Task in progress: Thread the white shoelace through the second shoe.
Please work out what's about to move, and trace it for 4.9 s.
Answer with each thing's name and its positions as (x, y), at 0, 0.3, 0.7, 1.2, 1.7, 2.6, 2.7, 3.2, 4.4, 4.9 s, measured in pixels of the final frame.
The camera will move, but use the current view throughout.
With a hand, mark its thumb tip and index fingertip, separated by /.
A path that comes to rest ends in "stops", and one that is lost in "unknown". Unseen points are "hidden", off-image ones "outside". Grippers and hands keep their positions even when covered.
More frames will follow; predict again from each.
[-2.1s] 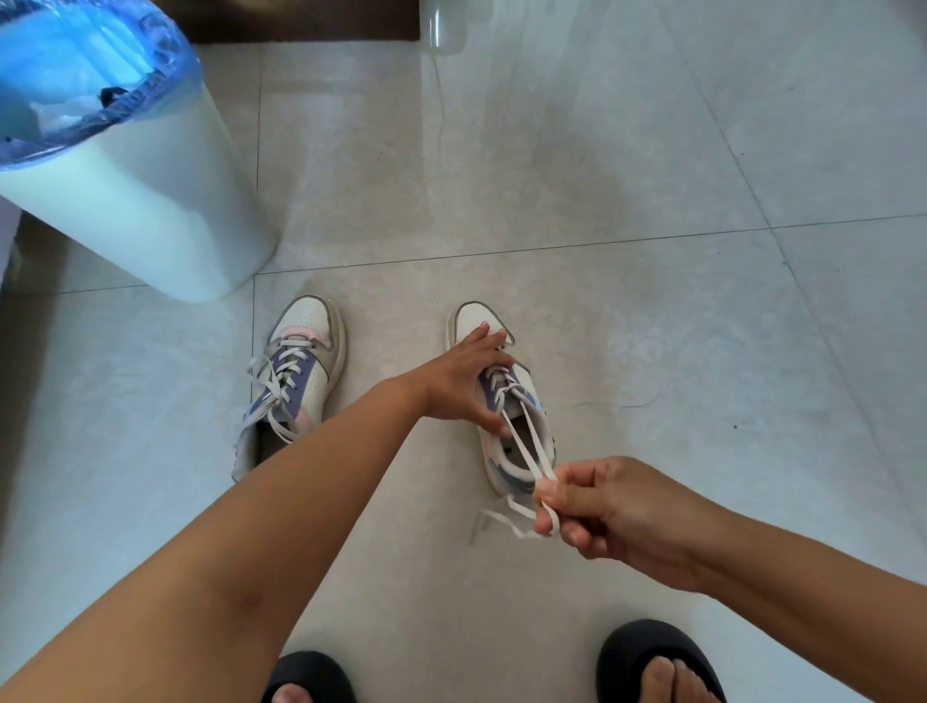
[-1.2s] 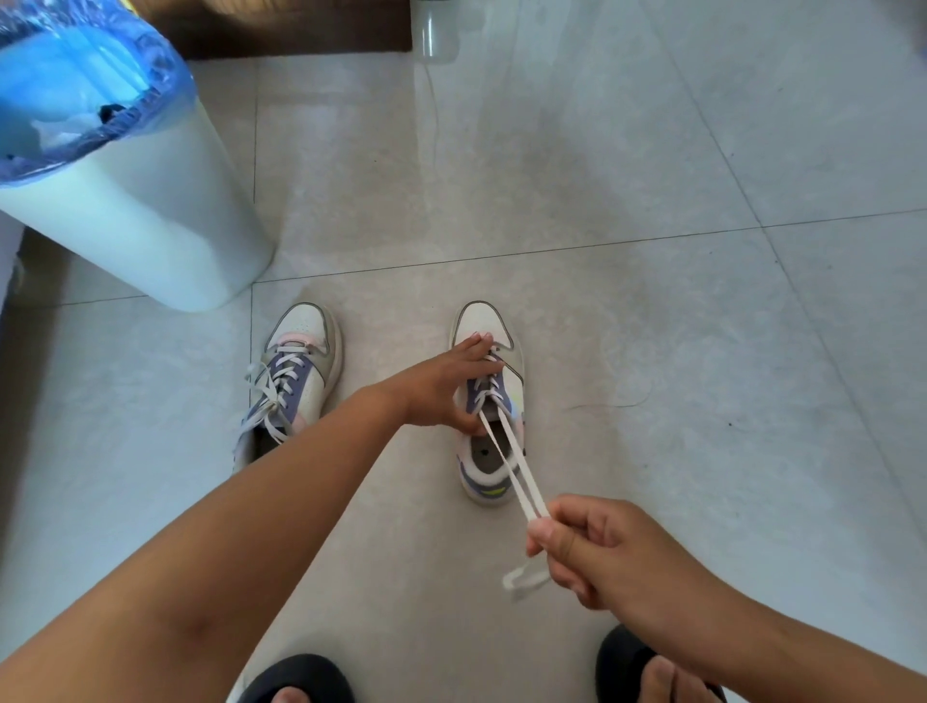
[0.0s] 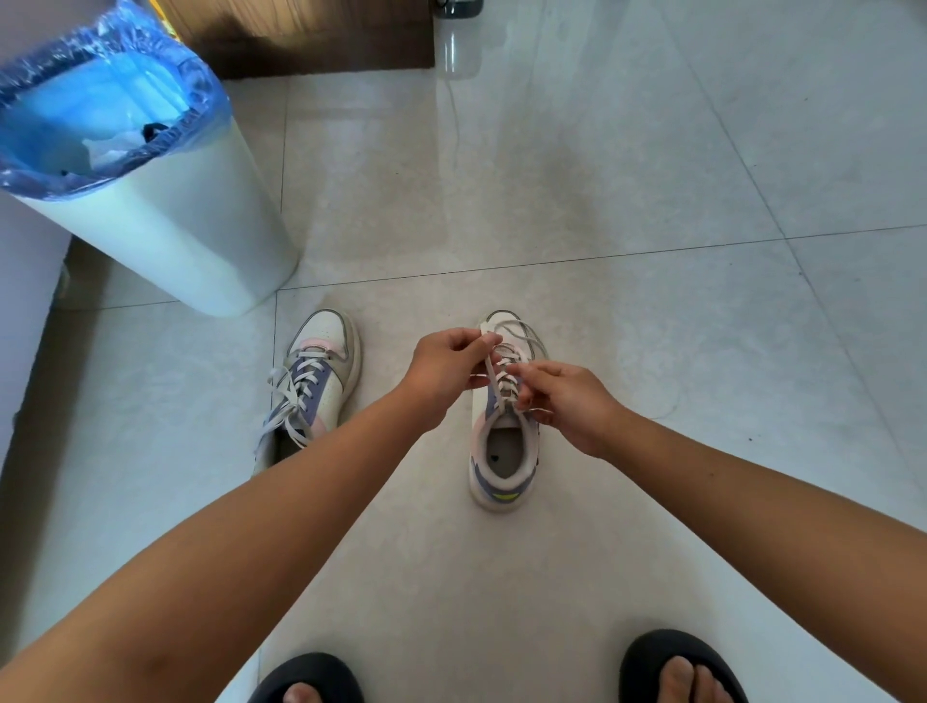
white shoelace: (504, 371) (516, 367) (509, 399) (509, 397) (504, 386) (510, 387) (510, 386) (510, 382) (505, 365) (514, 375)
left hand: (496, 334)/(503, 342) (524, 338)/(521, 346) (447, 455)/(448, 432) (510, 370)/(503, 389) (401, 309)/(424, 326) (479, 386)/(471, 405) (490, 389)/(475, 410) (474, 368)/(488, 374) (470, 370)/(454, 387) (497, 372)/(526, 363)
right hand: (513, 369)/(500, 375) (497, 366)/(496, 393) (518, 401)/(519, 384) (513, 380)/(527, 382) (542, 380)/(546, 391) (534, 377)/(542, 368) (531, 381)/(536, 370) (545, 343)/(530, 357) (525, 345)/(516, 368) (530, 387)/(523, 381)

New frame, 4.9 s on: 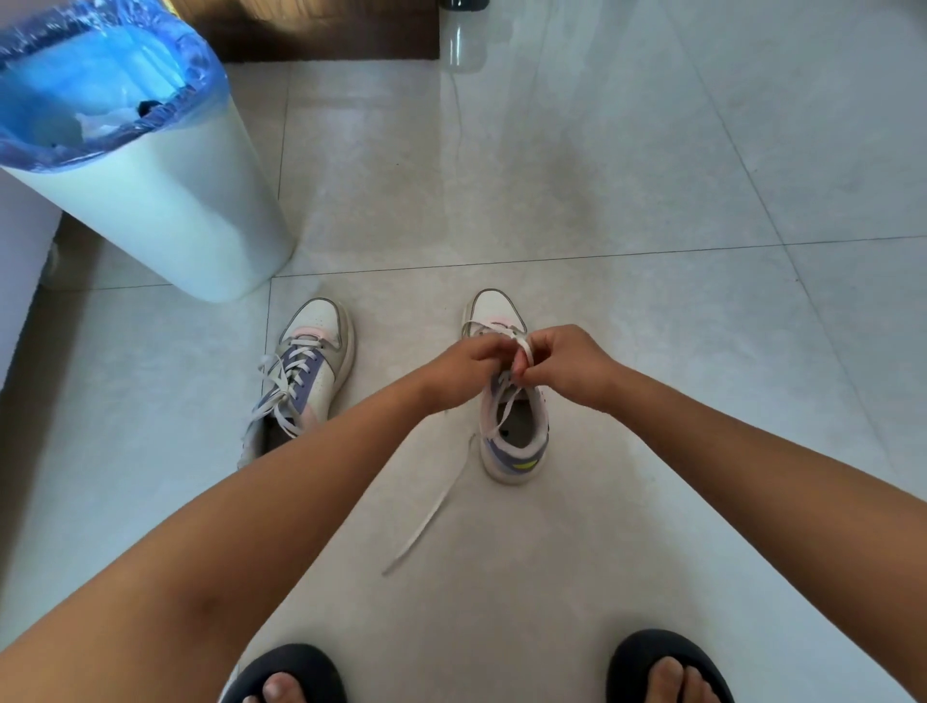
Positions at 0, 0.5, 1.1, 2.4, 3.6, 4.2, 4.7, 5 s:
white shoelace: (508, 370) (507, 373) (497, 377) (503, 361) (513, 371) (512, 381) (508, 387) (344, 375)
left hand: (491, 367)/(521, 358) (507, 368)/(506, 369) (425, 357)/(433, 345) (548, 293)/(528, 311) (517, 373)/(514, 376) (439, 358)/(458, 336) (421, 370)/(427, 365) (352, 377)/(369, 334)
right hand: (524, 383)/(517, 376) (516, 368)/(528, 371) (528, 385)/(543, 393) (505, 365)/(487, 376) (522, 362)/(529, 365) (541, 398)/(555, 409) (548, 398)/(560, 413) (536, 416)/(544, 363)

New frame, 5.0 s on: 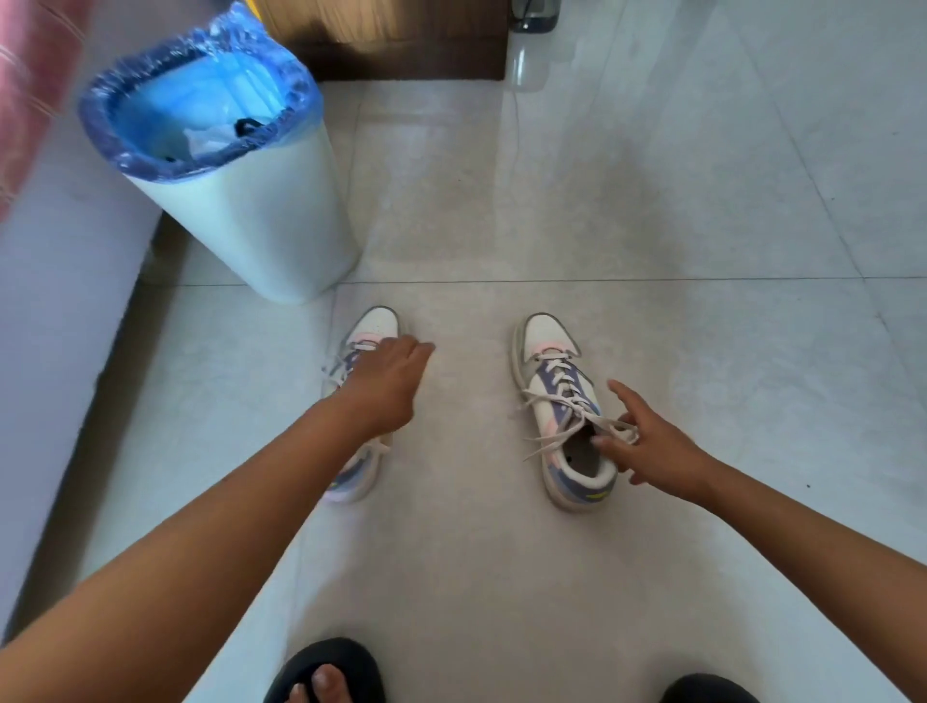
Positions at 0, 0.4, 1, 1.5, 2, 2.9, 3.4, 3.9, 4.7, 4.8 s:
white and purple sneaker: (562, 412) (461, 427) (466, 416) (475, 408) (475, 408) (499, 410) (484, 406) stops
white and purple sneaker: (359, 403) (382, 414) (387, 419) (392, 414) (397, 414) (407, 407) (404, 420) stops
left hand: (409, 384)/(427, 344) (373, 458)/(385, 422) (405, 426)/(404, 399) (394, 426)/(383, 394) (392, 439)/(389, 393) (482, 429)/(482, 399) (390, 443)/(397, 417) (400, 430)/(404, 406) (399, 448)/(399, 407) (401, 442)/(403, 401)
right hand: (588, 438)/(598, 384) (480, 455)/(483, 420) (445, 403)/(445, 374) (425, 418)/(433, 394) (423, 420)/(438, 405) (528, 433)/(537, 411) (412, 424)/(413, 408) (423, 439)/(415, 431) (406, 418)/(401, 408) (411, 419)/(397, 409)

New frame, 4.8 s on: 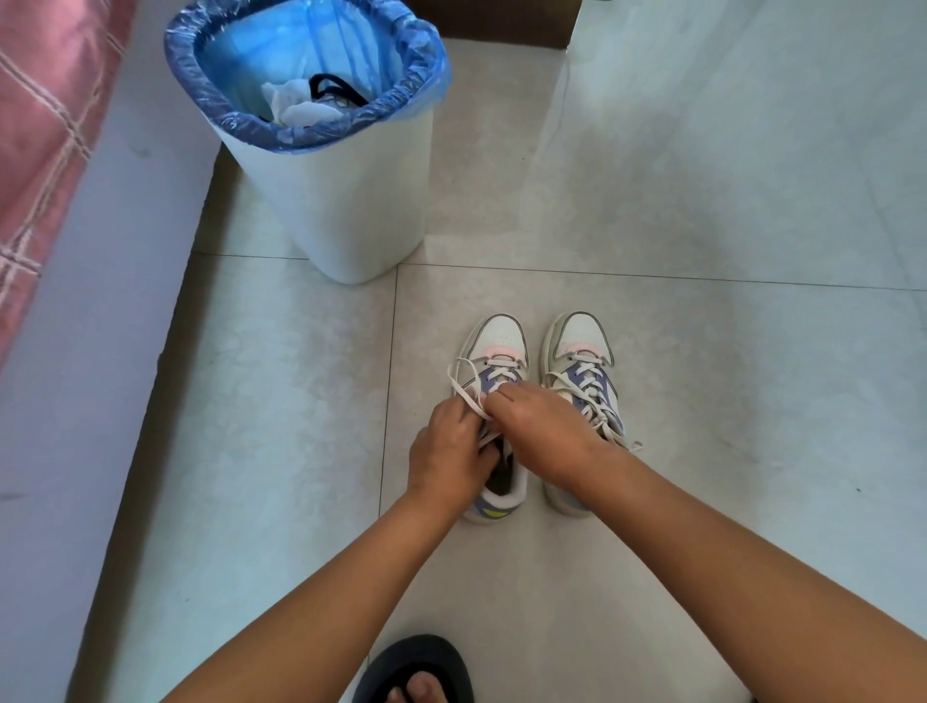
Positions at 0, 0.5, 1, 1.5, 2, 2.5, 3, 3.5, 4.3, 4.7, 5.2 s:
left hand: (489, 439)/(486, 396) (484, 436)/(486, 395) (482, 439)/(486, 392) (488, 440)/(490, 400) (487, 363)/(456, 369) (597, 443)/(571, 380) (570, 437)/(576, 379) (572, 446)/(575, 400) (572, 440)/(565, 389) (575, 434)/(562, 391) (561, 435)/(568, 400)
right hand: (506, 417)/(488, 406) (499, 372)/(502, 371) (510, 356)/(493, 338) (510, 351)/(518, 354) (501, 363)/(510, 378) (596, 356)/(593, 354) (601, 355)/(584, 349) (601, 452)/(597, 433) (597, 408)/(597, 408) (602, 438)/(589, 411) (596, 431)/(600, 422)

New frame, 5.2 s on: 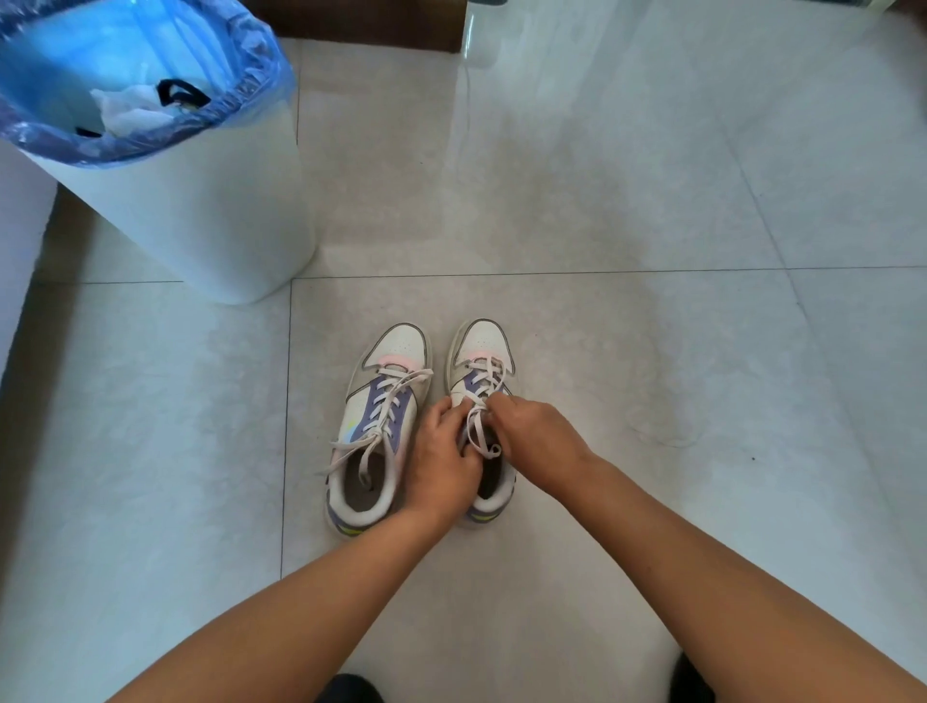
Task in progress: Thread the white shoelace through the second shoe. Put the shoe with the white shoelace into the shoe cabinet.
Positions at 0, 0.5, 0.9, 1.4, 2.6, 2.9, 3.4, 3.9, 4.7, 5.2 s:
white and purple sneaker: (481, 419) (481, 421) (484, 421) (515, 368) hidden hidden hidden hidden hidden hidden
white and purple sneaker: (380, 426) (379, 427) (405, 425) (438, 408) hidden hidden hidden hidden hidden hidden
left hand: (468, 443)/(474, 406) (359, 444)/(328, 381) (390, 462)/(383, 415) (385, 413)/(381, 410) unknown
right hand: (501, 434)/(501, 426) (493, 531)/(478, 491) (460, 524)/(418, 467) (464, 476)/(470, 437) unknown

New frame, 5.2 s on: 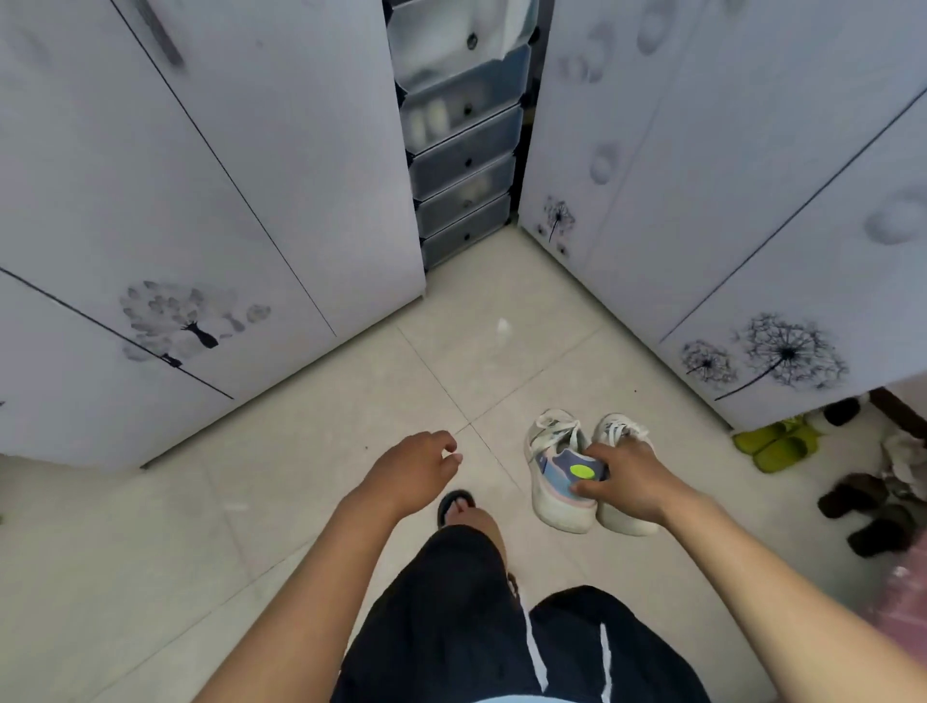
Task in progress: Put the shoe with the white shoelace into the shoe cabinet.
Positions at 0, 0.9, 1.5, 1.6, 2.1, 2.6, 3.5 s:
white and purple sneaker: (626, 471) (599, 148) (543, 193) (534, 212) (523, 258) (525, 261) (472, 233)
white and purple sneaker: (561, 470) (566, 166) (525, 209) (519, 228) (509, 273) (513, 275) (458, 249)
white shoelace: (624, 432) (590, 122) (537, 181) (529, 202) (523, 254) (524, 256) (471, 225)
translucent plastic shoe cabinet door: (466, 232) (466, 232) (466, 232) (466, 232) (466, 232) (469, 238) (476, 197)
left hand: (458, 447)/(454, 440) (505, 153)/(500, 164) (488, 194)/(484, 198) (482, 217)/(475, 216) (468, 256)/(469, 245) (477, 263)/(484, 243) (447, 202)/(444, 200)
right hand: (569, 480)/(580, 470) (576, 161)/(576, 161) (531, 210)/(530, 208) (525, 228)/(526, 226) (519, 280)/(518, 282) (528, 278)/(529, 277) (471, 262)/(467, 251)

